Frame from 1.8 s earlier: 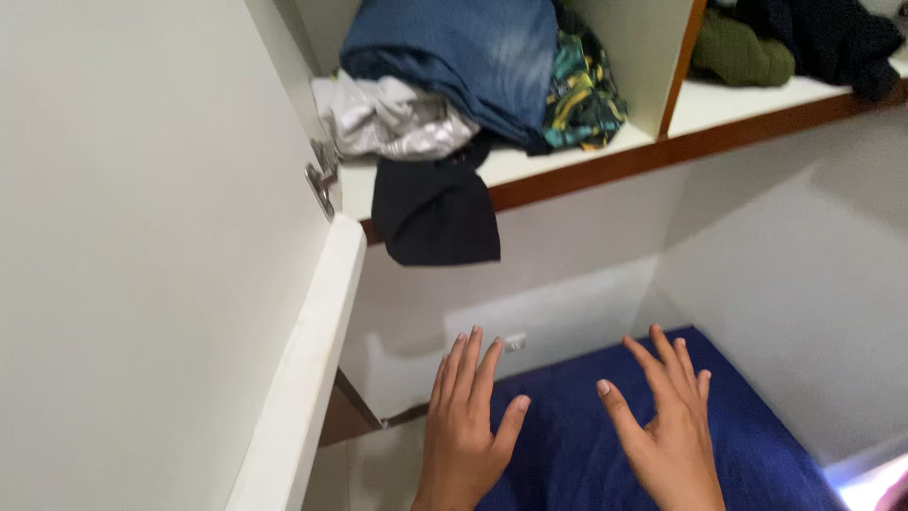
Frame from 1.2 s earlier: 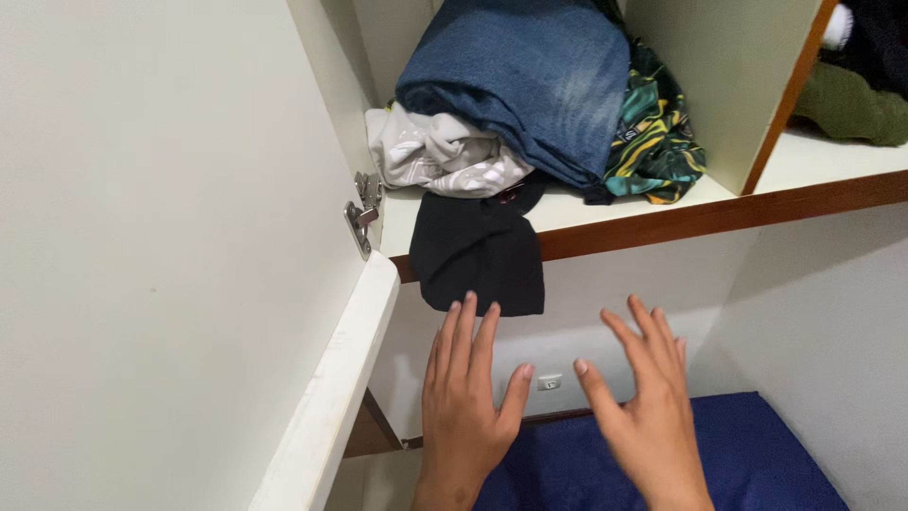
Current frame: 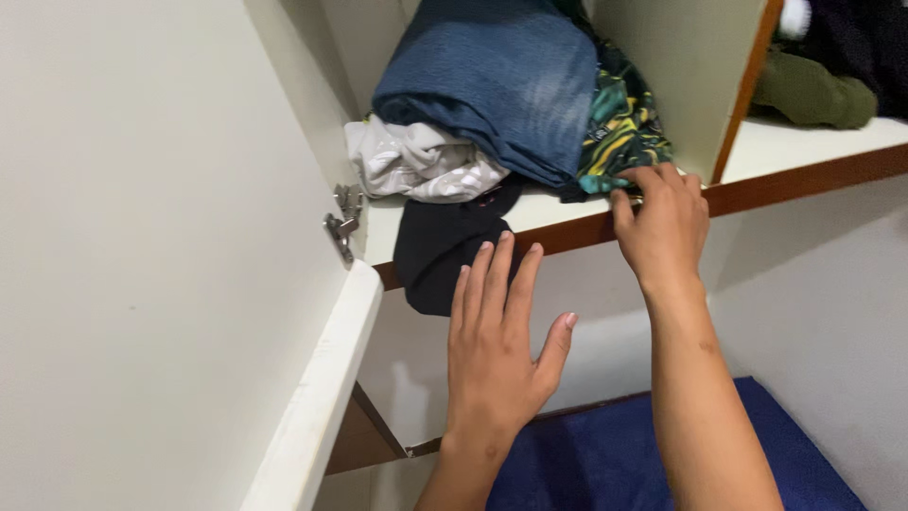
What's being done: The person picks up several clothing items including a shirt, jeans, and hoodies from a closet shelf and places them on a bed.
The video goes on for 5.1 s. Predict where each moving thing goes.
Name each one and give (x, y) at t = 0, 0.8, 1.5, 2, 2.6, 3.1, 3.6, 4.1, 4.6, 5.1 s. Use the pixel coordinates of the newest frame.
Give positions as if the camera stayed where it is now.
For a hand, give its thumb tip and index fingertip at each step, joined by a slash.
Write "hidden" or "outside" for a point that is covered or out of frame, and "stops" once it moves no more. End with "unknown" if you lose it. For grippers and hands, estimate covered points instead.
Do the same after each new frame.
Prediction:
green and yellow patterned shirt: (624, 128) (624, 139) (712, 173) (823, 280) (738, 335) (712, 446) outside outside hidden hidden
left hand: (568, 317)/(531, 247) (600, 227)/(595, 171) (575, 225)/(581, 166) (637, 262)/(623, 186) (647, 332)/(665, 307) (610, 402)/(642, 398) outside outside unknown
right hand: (616, 194)/(625, 180) (649, 225)/(654, 221) (827, 242)/(825, 245) outside outside outside outside unknown

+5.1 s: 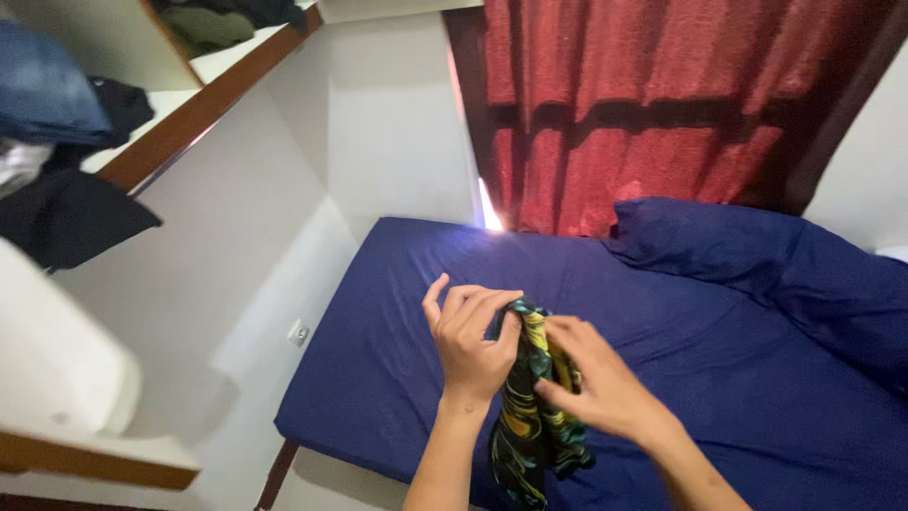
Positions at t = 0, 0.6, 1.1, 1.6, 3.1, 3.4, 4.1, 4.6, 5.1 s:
green and yellow patterned shirt: (536, 405) (599, 313) (600, 330) (581, 351) (584, 355) (564, 358) (564, 358) (564, 358) hidden
left hand: (514, 306)/(519, 295) (553, 275)/(561, 260) (549, 310)/(551, 305) (542, 349)/(542, 346) (545, 361)/(533, 342) (528, 362)/(512, 342) (463, 378)/(444, 354) (415, 393)/(392, 373) (349, 430)/(331, 415)
right hand: (542, 379)/(538, 320) (623, 323)/(608, 289) (635, 314)/(620, 291) (618, 349)/(611, 335) (607, 343)/(609, 325) (586, 337)/(587, 319) (524, 336)/(522, 312) (477, 345)/(475, 322) (418, 359)/(416, 336)

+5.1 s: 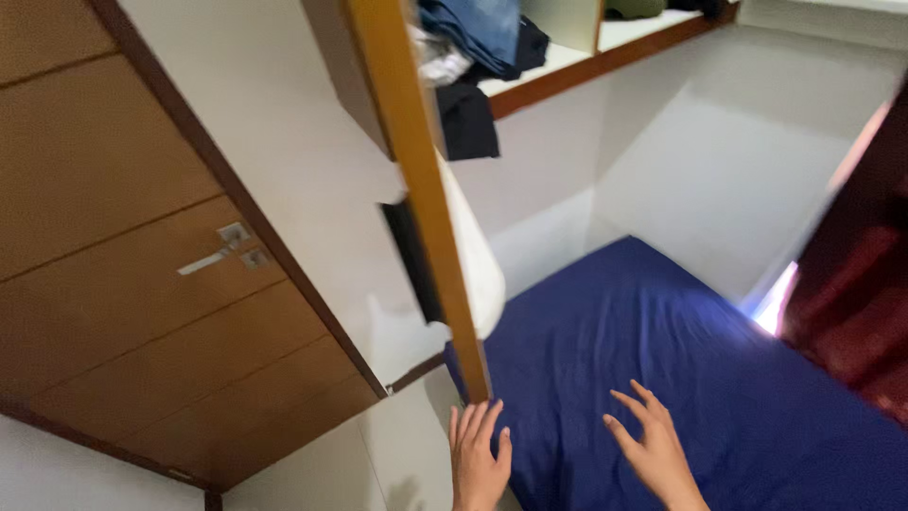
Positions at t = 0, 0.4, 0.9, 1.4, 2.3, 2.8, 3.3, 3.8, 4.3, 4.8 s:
blue denim jeans: (475, 31) (475, 31) (475, 31) (475, 31) (475, 31) (475, 31) (475, 31) (475, 31) (475, 31) (442, 4)
left hand: (504, 431)/(497, 404) (499, 404)/(492, 380) (480, 303)/(470, 282) (489, 259)/(457, 233) (435, 146)/(424, 111) (425, 129)/(416, 93) (447, 149)/(434, 113) (451, 152)/(449, 119) (466, 135)/(444, 110) (470, 153)/(444, 127)
right hand: (607, 420)/(615, 395) (581, 384)/(587, 355) (538, 296)/(544, 268) (515, 236)/(510, 211) (466, 124)/(463, 93) (449, 118)/(445, 91) (433, 98)/(428, 86) (422, 81)/(417, 76) (416, 84)/(409, 36) (451, 31)/outside

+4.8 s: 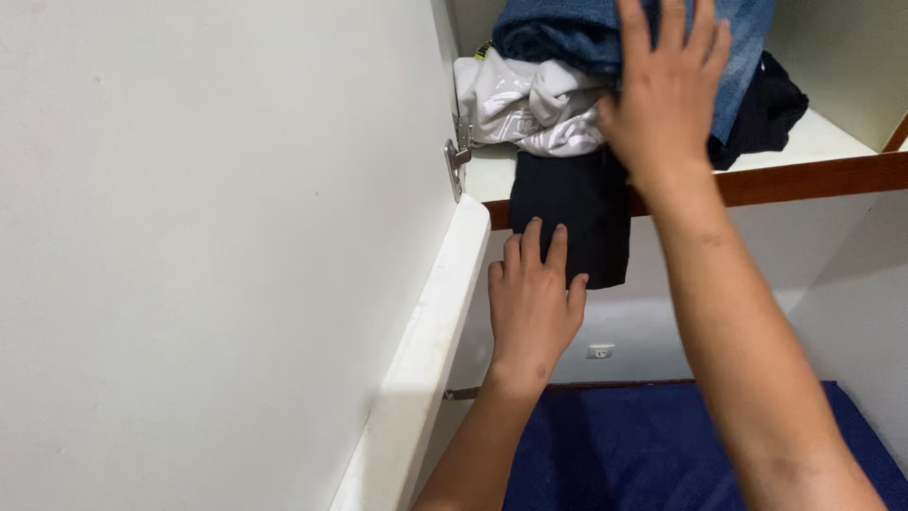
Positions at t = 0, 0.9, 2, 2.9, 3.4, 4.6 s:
blue denim jeans: (631, 40) (636, 84) (666, 158) (784, 168) (867, 319) outside
left hand: (582, 280)/(558, 230) (615, 229)/(608, 171) (572, 184)/(612, 129) (664, 206)/(617, 122) (696, 235)/(664, 182) outside
right hand: (625, 88)/outside (721, 110)/(717, 93) (671, 80)/(690, 29) outside outside outside

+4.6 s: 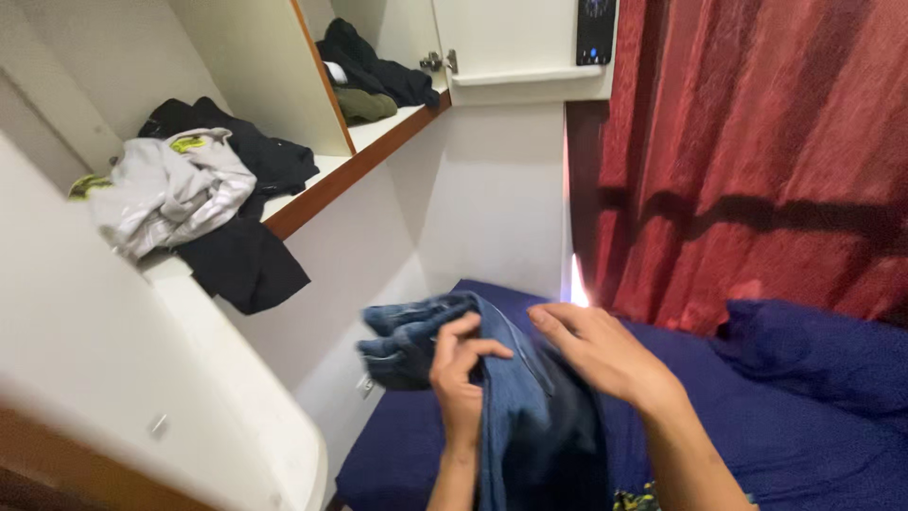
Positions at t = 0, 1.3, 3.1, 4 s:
blue denim jeans: (518, 405) outside outside outside
left hand: (510, 359)/(503, 349) outside outside outside/(713, 510)
right hand: (543, 317)/(541, 310) (805, 491)/(789, 476) outside outside

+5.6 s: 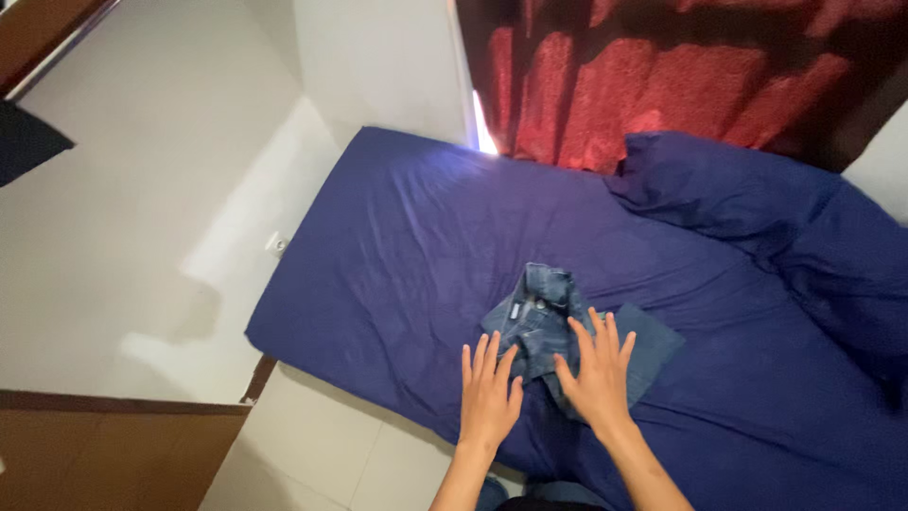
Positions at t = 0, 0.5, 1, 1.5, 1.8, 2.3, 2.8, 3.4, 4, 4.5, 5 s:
left hand: (519, 381)/(513, 348) (440, 360)/(424, 331) (340, 368)/(314, 344) (298, 372)/(270, 352) (287, 351)/(260, 331) (221, 236)/(185, 214) (65, 153)/outside (43, 147)/outside (56, 157)/(2, 142) (77, 127)/(8, 104) (59, 128)/outside
right hand: (558, 357)/(574, 319) (474, 333)/(486, 291) (392, 315)/(398, 274) (320, 331)/(315, 295) (293, 317)/(284, 282) (230, 227)/(219, 195) (54, 107)/(20, 63) outside outside outside outside

